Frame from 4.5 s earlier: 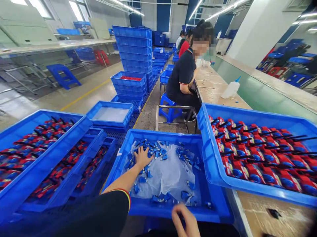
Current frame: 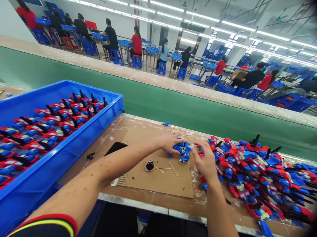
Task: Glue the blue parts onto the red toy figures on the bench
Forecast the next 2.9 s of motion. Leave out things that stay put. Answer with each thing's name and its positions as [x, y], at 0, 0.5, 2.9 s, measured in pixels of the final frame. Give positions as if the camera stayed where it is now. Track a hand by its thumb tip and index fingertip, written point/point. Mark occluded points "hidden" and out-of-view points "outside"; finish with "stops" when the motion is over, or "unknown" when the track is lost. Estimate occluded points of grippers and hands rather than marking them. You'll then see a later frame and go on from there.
handful of blue plastic parts: [179, 148] hidden [165, 158]
left hand: [177, 153]/[185, 141] outside unknown
right hand: [194, 147]/[194, 144] outside outside

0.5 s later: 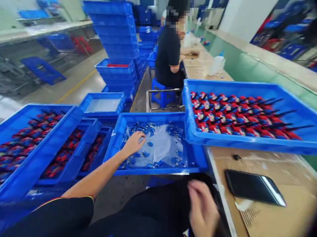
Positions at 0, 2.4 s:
right hand: [176, 173]/[174, 168] [183, 221]/[183, 216]

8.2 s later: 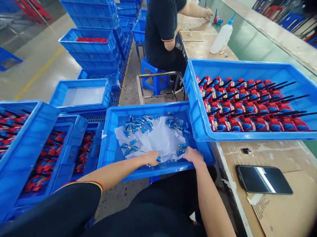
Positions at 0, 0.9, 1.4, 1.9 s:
handful of blue plastic parts: [158, 159] [161, 162] [131, 142] [134, 148]
handful of blue plastic parts: [181, 151] [188, 138] [178, 137] [184, 133]
left hand: [159, 166]/[158, 162] [161, 164]/[161, 161] [133, 142]/[132, 140] [135, 152]/[137, 145]
right hand: [184, 156]/[187, 152] [186, 140]/[185, 135] [174, 139]/[177, 136] [179, 134]/[181, 133]

